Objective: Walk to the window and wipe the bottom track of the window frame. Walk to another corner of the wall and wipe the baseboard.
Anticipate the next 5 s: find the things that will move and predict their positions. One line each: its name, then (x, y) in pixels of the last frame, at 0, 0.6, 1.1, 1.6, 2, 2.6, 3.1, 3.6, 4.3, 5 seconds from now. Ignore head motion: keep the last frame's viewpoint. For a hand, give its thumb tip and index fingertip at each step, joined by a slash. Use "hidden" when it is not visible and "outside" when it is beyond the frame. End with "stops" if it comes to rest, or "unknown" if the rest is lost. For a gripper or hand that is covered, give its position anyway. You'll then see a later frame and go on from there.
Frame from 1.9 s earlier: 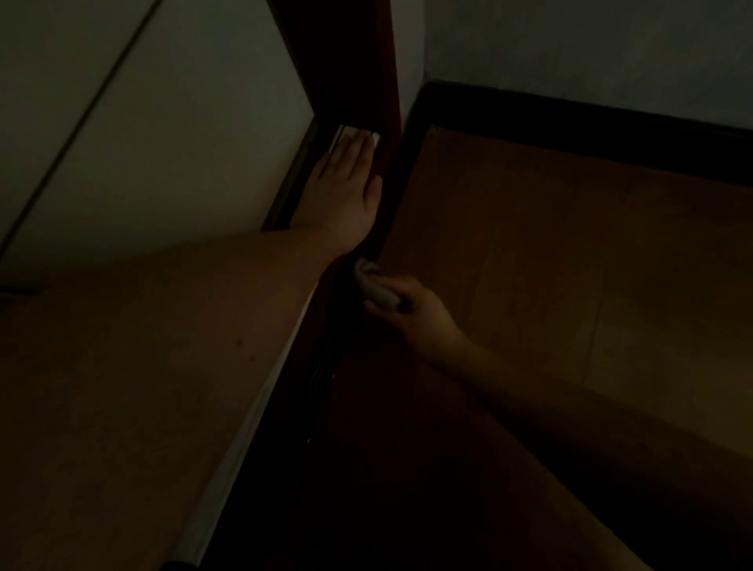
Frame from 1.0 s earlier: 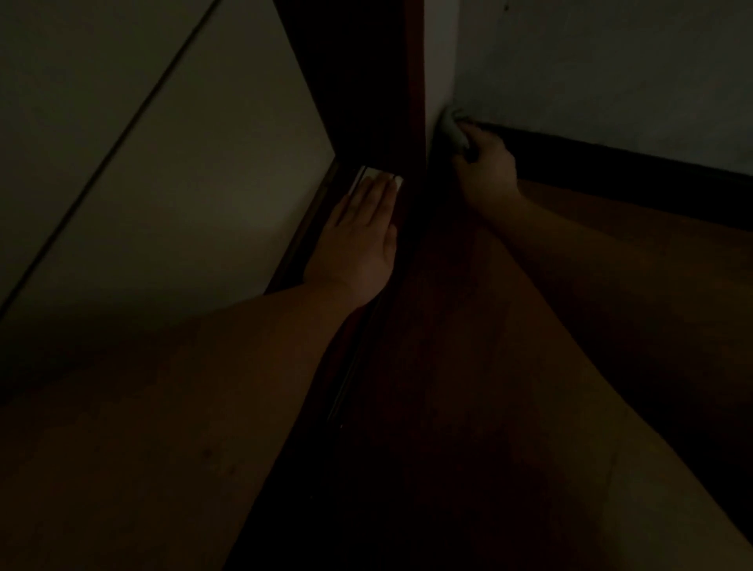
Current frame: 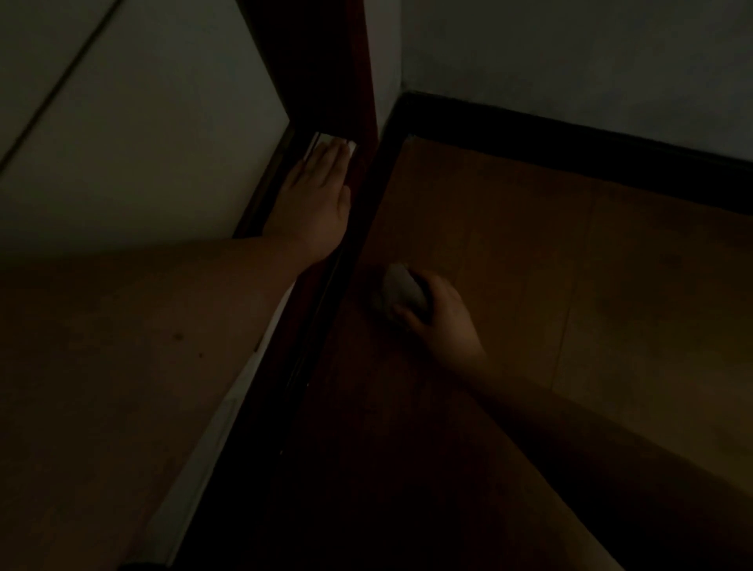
gray cleaning cloth: (401, 293) (495, 284) (703, 332) (688, 371) (672, 385) (705, 422) (699, 418) (693, 419) (719, 331) outside
left hand: (344, 183)/(342, 144) (356, 189)/(336, 148) (692, 359)/(696, 267) (684, 319)/(688, 342) (655, 332)/(662, 337) (680, 402)/(683, 376) (670, 398)/(703, 372) (613, 374)/(701, 416) (683, 365)/(701, 298) outside
right hand: (399, 307)/(411, 269) (532, 275)/(515, 247) outside/(725, 301) outside/(699, 392) (720, 452)/(671, 366) outside/(712, 404) (740, 440)/(719, 380) outside/(725, 393) outside outside

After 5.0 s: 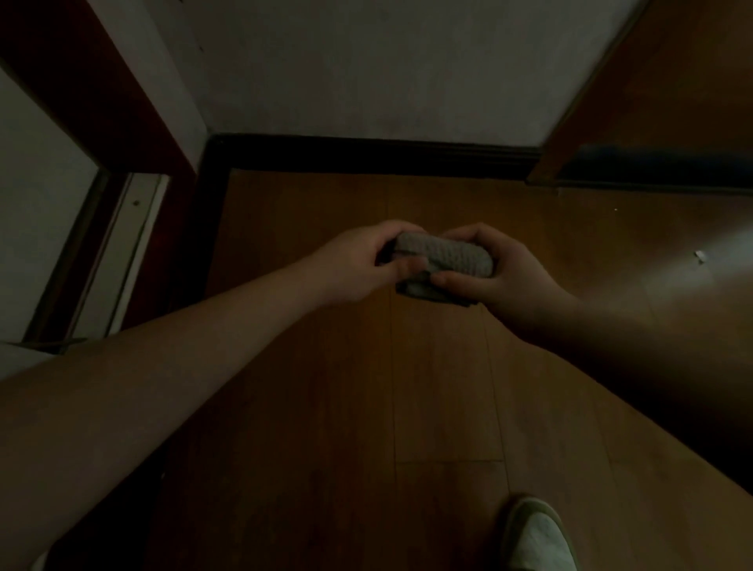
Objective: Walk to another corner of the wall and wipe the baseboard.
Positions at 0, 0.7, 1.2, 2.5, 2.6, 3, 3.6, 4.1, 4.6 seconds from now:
gray cleaning cloth: (441, 265) (375, 262) (328, 242) (319, 173) (344, 174) (288, 166) (268, 151) (407, 157) (227, 143)
left hand: (423, 261)/(430, 240) (271, 262)/(268, 228) (185, 220)/(153, 179) (190, 219)/(166, 180) (192, 222)/(166, 181) (189, 220)/(166, 180) (178, 214)/(171, 185) stops
right hand: (437, 274)/(440, 241) (365, 277)/(379, 242) (315, 252)/(334, 225) (318, 183)/(332, 169) (343, 185)/(358, 171) (286, 176)/(305, 162) (263, 157)/(283, 152) (400, 167)/(422, 160) (216, 146)/(241, 142)

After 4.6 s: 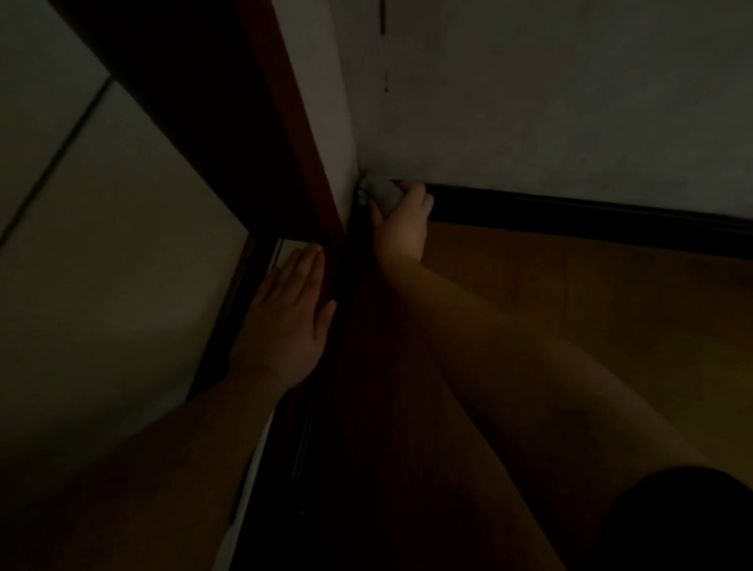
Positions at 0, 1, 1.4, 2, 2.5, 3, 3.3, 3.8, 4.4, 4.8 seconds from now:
gray cleaning cloth: (381, 193) (618, 267) (586, 283) (510, 235) (635, 252) (520, 247) (602, 248) (661, 256) (598, 239) outside
left hand: (331, 300)/(316, 252) (380, 331)/(370, 273) (520, 347)/(512, 298) (511, 350)/(498, 307) (513, 350)/(501, 305) (508, 355)/(510, 311) stops
right hand: (369, 198)/(396, 191) (606, 270)/(639, 261) (574, 292)/(601, 271) (506, 245)/(526, 232) (632, 261)/(657, 252) (518, 256)/(537, 242) (596, 254)/(617, 237) (653, 261)/(680, 249) (593, 246)/(614, 228) (748, 269)/outside

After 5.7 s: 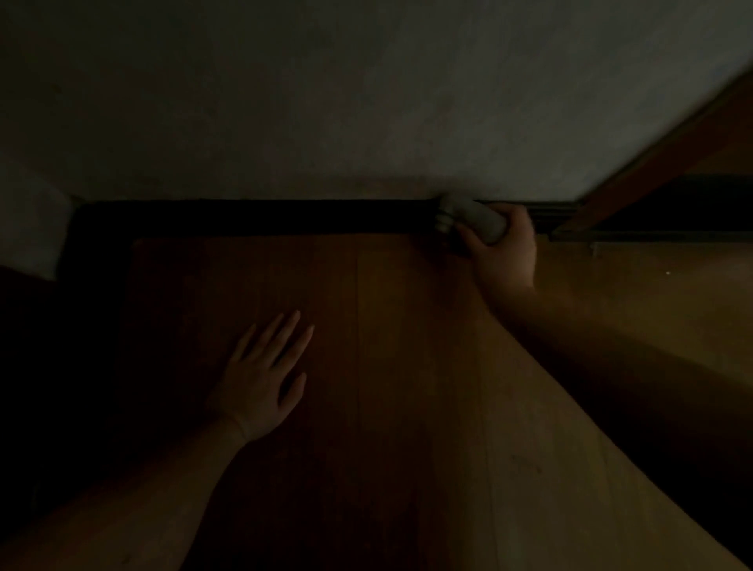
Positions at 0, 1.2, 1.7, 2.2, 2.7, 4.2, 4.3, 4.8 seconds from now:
gray cleaning cloth: (472, 218) (485, 244) (547, 245) (466, 238) (600, 226) (392, 373) (391, 380) (378, 390)
left hand: (305, 370)/(307, 324) (303, 371)/(319, 333) stops
right hand: (458, 225)/(486, 213) (474, 252)/(500, 235) (541, 253)/(568, 232) (459, 253)/(483, 233) (584, 233)/(619, 220) (388, 388)/(402, 354) (386, 399)/(402, 355) (378, 408)/(384, 357)

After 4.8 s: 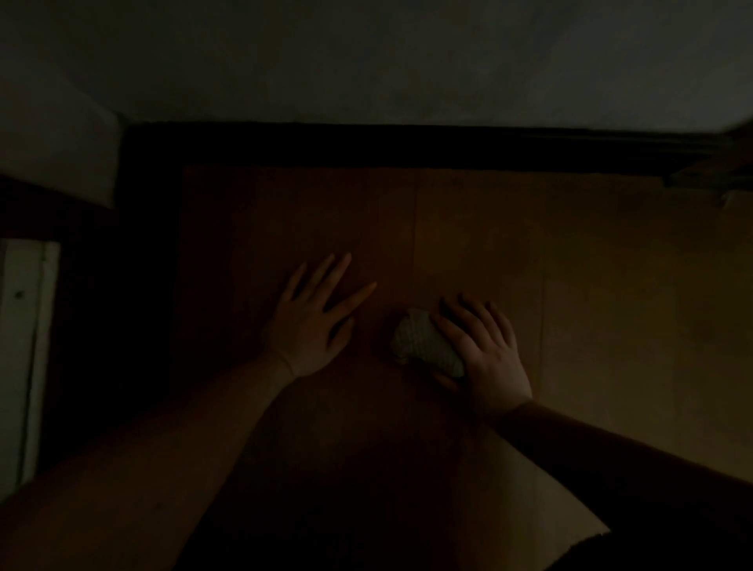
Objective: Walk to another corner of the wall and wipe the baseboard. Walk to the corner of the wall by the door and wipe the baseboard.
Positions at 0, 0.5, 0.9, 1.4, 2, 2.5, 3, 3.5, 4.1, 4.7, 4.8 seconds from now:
gray cleaning cloth: (427, 343) (423, 333) (406, 351) outside hidden hidden hidden hidden hidden hidden hidden
left hand: (352, 315)/(369, 277) (341, 415)/(326, 361) outside/(206, 531) outside unknown
right hand: (426, 360)/(437, 309) (421, 354)/(440, 304) (404, 373)/(419, 326) outside unknown

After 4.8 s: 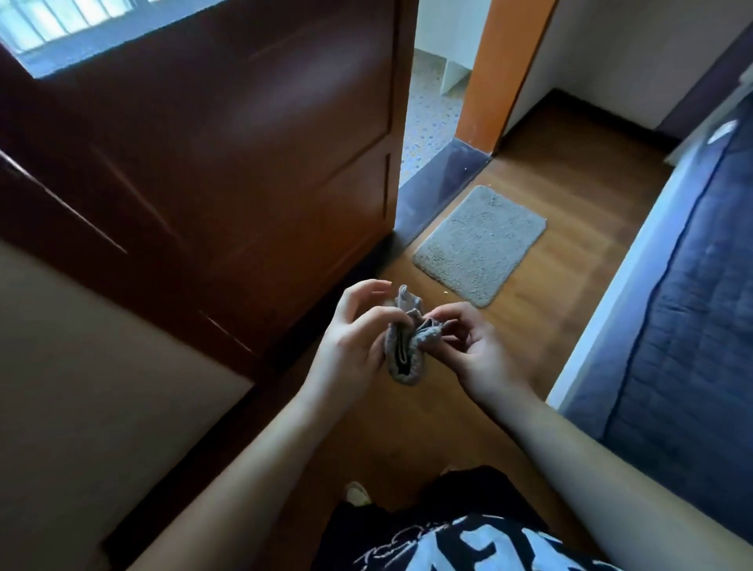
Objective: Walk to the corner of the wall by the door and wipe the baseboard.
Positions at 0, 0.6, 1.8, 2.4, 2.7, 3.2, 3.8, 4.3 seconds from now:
gray cleaning cloth: (408, 337) (541, 240) (610, 64) (640, 40) (632, 12) (641, 8) (701, 23) (715, 14)
left hand: (388, 328)/(404, 317) (547, 200)/(532, 211) (608, 52)/(622, 25) (628, 42)/(626, 33) outside (617, 7)/outside (671, 19)/(683, 8) (684, 4)/outside
right hand: (419, 337)/(424, 318) (546, 232)/(552, 220) (618, 65)/(626, 54) (660, 42)/(676, 33) (645, 34)/(662, 9) (649, 28)/(669, 2) (709, 39)/(724, 23) (740, 9)/(736, 20)

